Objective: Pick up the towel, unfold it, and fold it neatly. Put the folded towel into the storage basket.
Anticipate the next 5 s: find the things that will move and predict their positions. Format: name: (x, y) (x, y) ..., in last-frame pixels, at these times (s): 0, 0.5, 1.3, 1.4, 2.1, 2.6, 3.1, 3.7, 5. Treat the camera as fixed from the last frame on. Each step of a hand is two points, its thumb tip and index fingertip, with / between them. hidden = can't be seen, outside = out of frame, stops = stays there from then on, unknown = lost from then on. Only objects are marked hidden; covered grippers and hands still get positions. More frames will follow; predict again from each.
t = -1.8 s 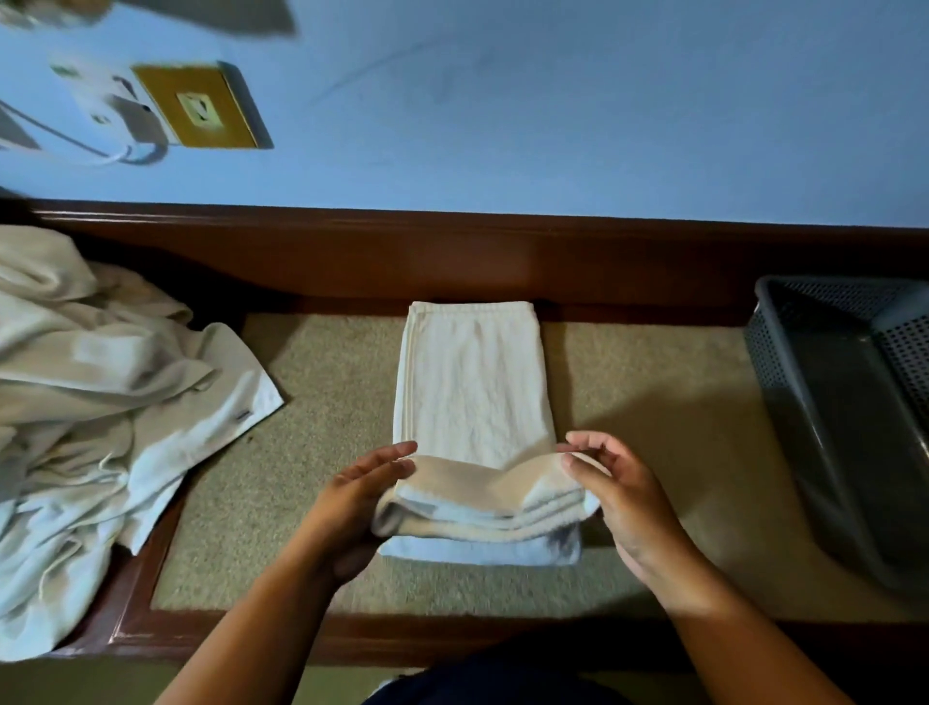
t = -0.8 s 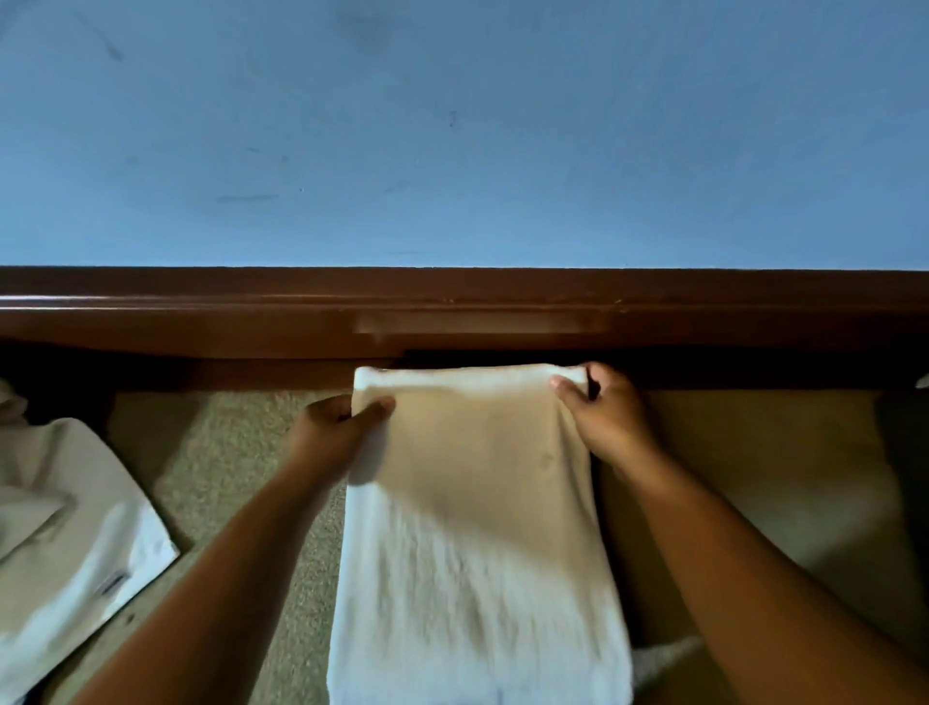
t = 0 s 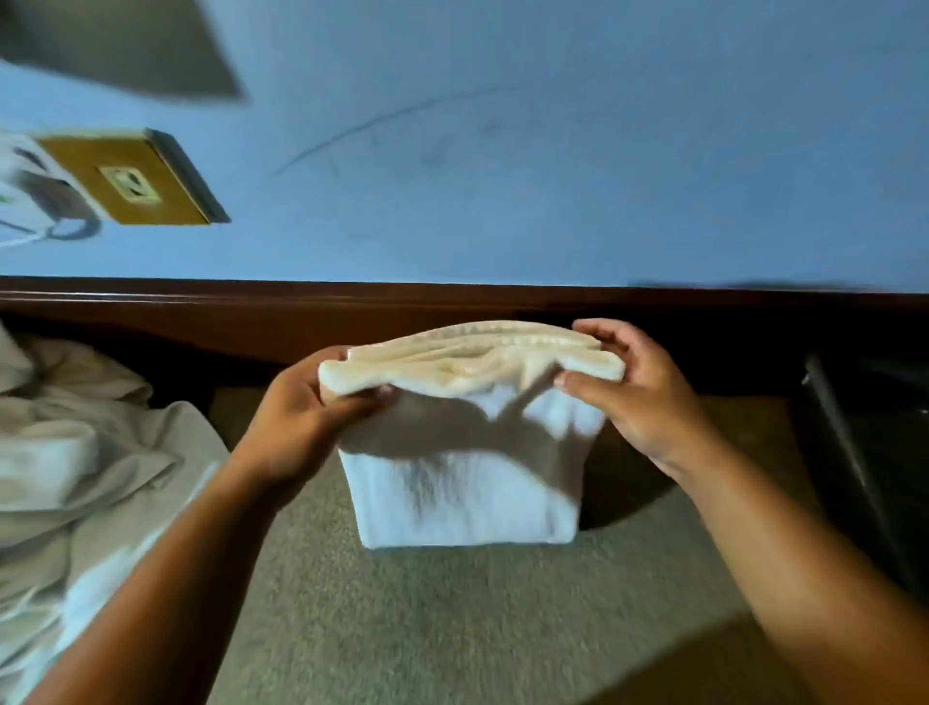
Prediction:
white hotel towel with gold lettering: (467, 436) (447, 608) (449, 598) (455, 602) outside outside outside outside outside
left hand: (398, 399)/(391, 369) outside (387, 694)/(360, 697) (396, 701)/(378, 701) outside outside outside outside outside/(853, 408)
right hand: (556, 385)/(572, 331) outside/(560, 684) (515, 699)/(559, 701) (514, 697)/outside outside outside outside outside (924, 471)/outside

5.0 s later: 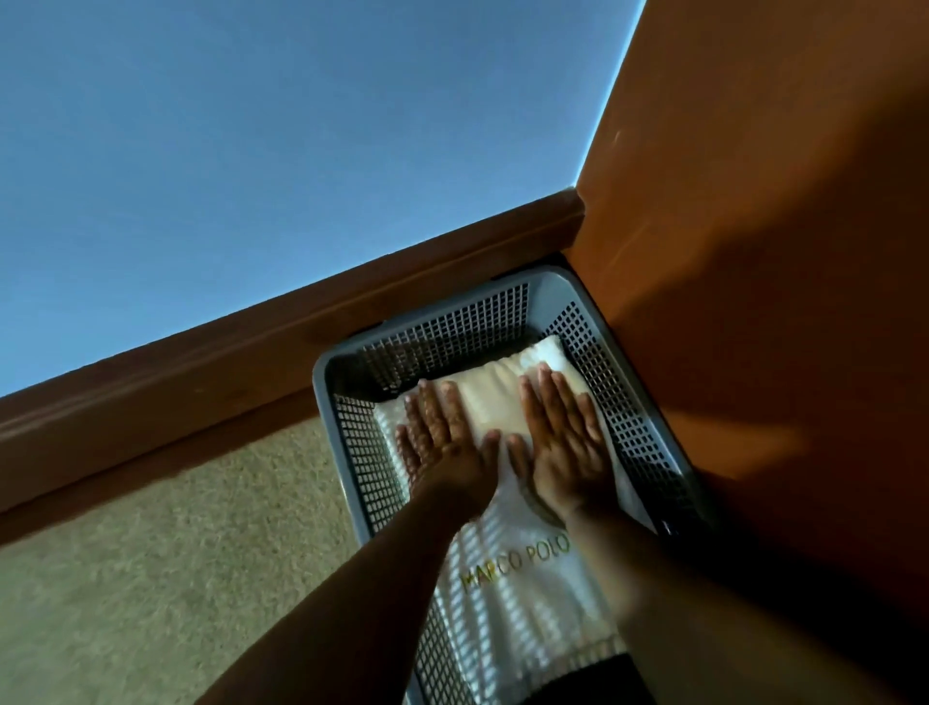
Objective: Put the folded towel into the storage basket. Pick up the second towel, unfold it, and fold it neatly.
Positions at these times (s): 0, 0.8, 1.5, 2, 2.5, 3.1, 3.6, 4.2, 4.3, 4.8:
white hotel towel with gold lettering: (515, 516) (526, 449) stops
left hand: (494, 433)/(437, 387) outside unknown
right hand: (516, 435)/(532, 380) outside/(589, 667) unknown

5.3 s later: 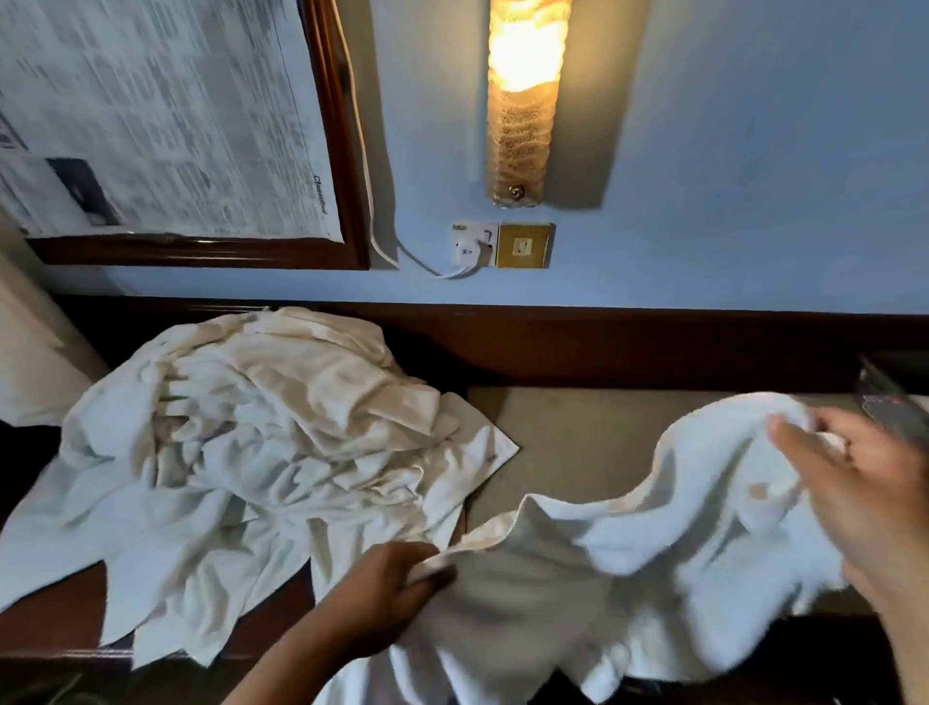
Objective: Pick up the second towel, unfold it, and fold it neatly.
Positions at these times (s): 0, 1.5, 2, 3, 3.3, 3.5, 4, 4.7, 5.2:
white hotel towel with gold lettering: (610, 574) outside outside outside outside outside outside outside outside
left hand: (453, 569)/(439, 588) outside outside outside outside outside outside outside outside
right hand: (787, 422)/(789, 442) outside outside outside outside outside outside outside outside

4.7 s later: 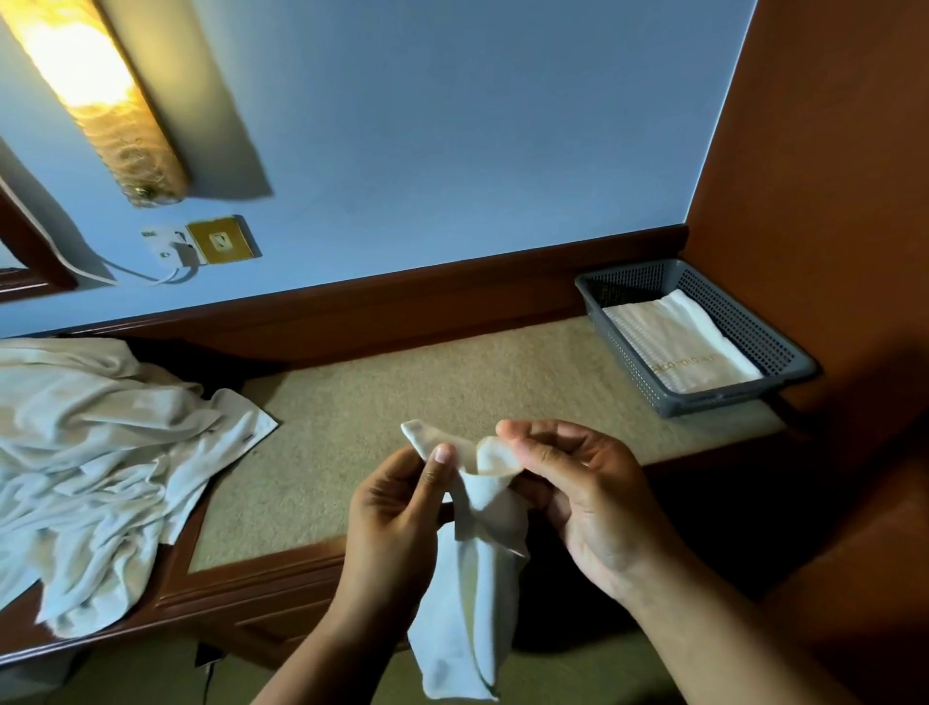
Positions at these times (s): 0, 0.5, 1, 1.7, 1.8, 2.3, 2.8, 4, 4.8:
white hotel towel with gold lettering: (472, 567) (491, 570) (473, 610) (467, 572) (474, 568) (493, 551) (490, 558) (487, 572) (476, 559)
left hand: (443, 452)/(475, 458) (405, 438)/(439, 442) (342, 398)/(360, 391) (430, 455)/(456, 455) (432, 452)/(461, 455) (479, 450)/(494, 455) (498, 445)/(500, 473) (486, 493)/(473, 465) (325, 646)/(328, 633)
right hand: (501, 456)/(499, 433) (489, 417)/(484, 415) (503, 631)/(505, 546) (464, 416)/(471, 428) (461, 419)/(471, 431) (492, 426)/(488, 412) (513, 437)/(514, 436) (478, 404)/(485, 402) (663, 336)/(659, 336)

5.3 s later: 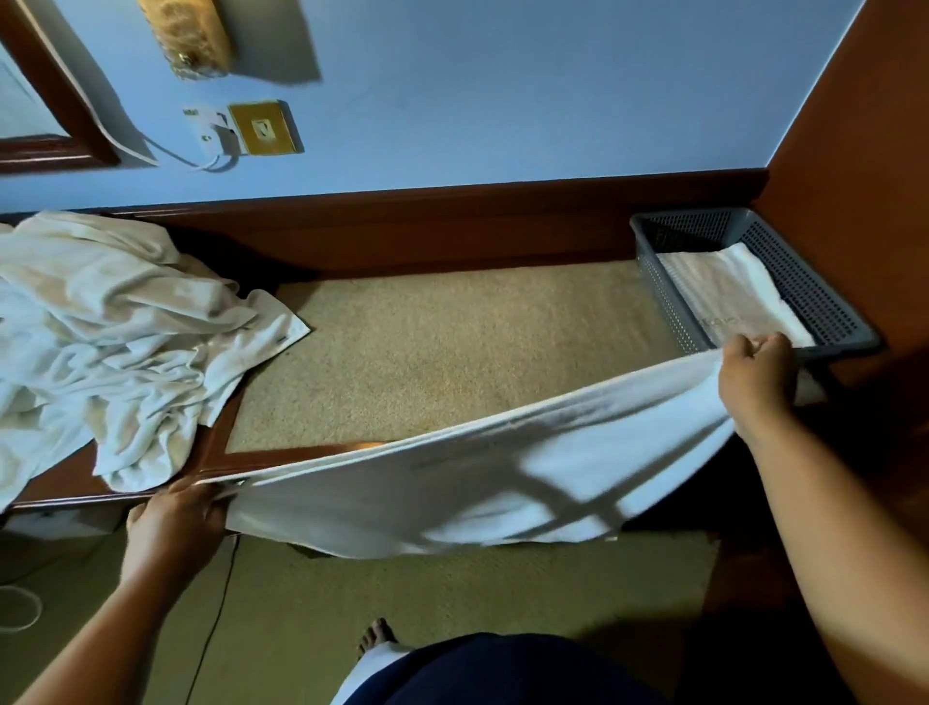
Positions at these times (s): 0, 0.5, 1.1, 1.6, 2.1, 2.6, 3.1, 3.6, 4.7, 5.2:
white hotel towel with gold lettering: (486, 477) (450, 497) (459, 496) (485, 522) (557, 481) (553, 493) (525, 488) (558, 490) (523, 461) (436, 516)
left hand: (214, 512)/(225, 495) (185, 439)/(175, 448) (331, 406)/(337, 429) (544, 372)/(538, 407) (531, 395)/(541, 401) (580, 383)/(561, 364) (579, 410)/(547, 382) (504, 469)/(482, 471) (418, 520)/(396, 521) (227, 528)/(233, 525)
right hand: (740, 340)/(742, 349) (706, 390)/(739, 426) (600, 471)/(629, 474) (524, 429)/(514, 424) (598, 382)/(555, 356) (621, 367)/(636, 315) (589, 391)/(600, 394) (676, 323)/(689, 337) (586, 297)/(598, 304) (644, 400)/(663, 401)

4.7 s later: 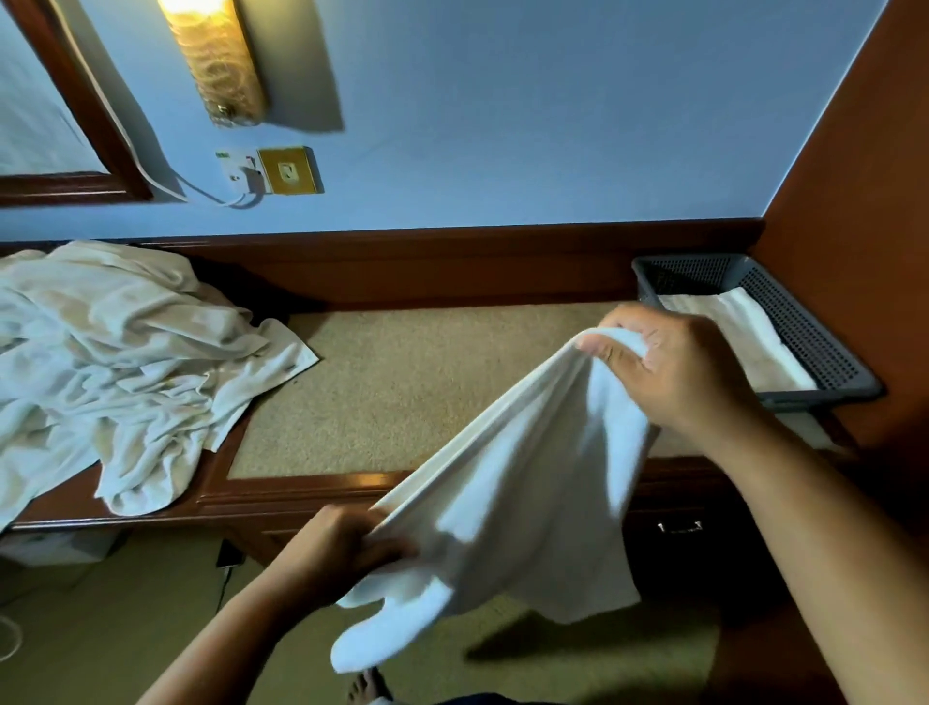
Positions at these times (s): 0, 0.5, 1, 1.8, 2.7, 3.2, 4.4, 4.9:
white hotel towel with gold lettering: (523, 494) (435, 552) (451, 468) (454, 375) (453, 399) (447, 421) (455, 397) (455, 397)
left hand: (416, 551)/(394, 553) (224, 556)/(229, 553) (208, 384)/(227, 371) (296, 252)/(305, 247) (430, 406)/(433, 387) (456, 463)/(468, 448) (411, 485)/(390, 460) (287, 470)/(262, 456)
right hand: (583, 335)/(595, 341) (641, 436)/(661, 438) (630, 339)/(640, 335) (588, 241)/(593, 242) (566, 379)/(587, 376) (614, 443)/(642, 455) (552, 455)/(540, 433) (397, 442)/(384, 425)

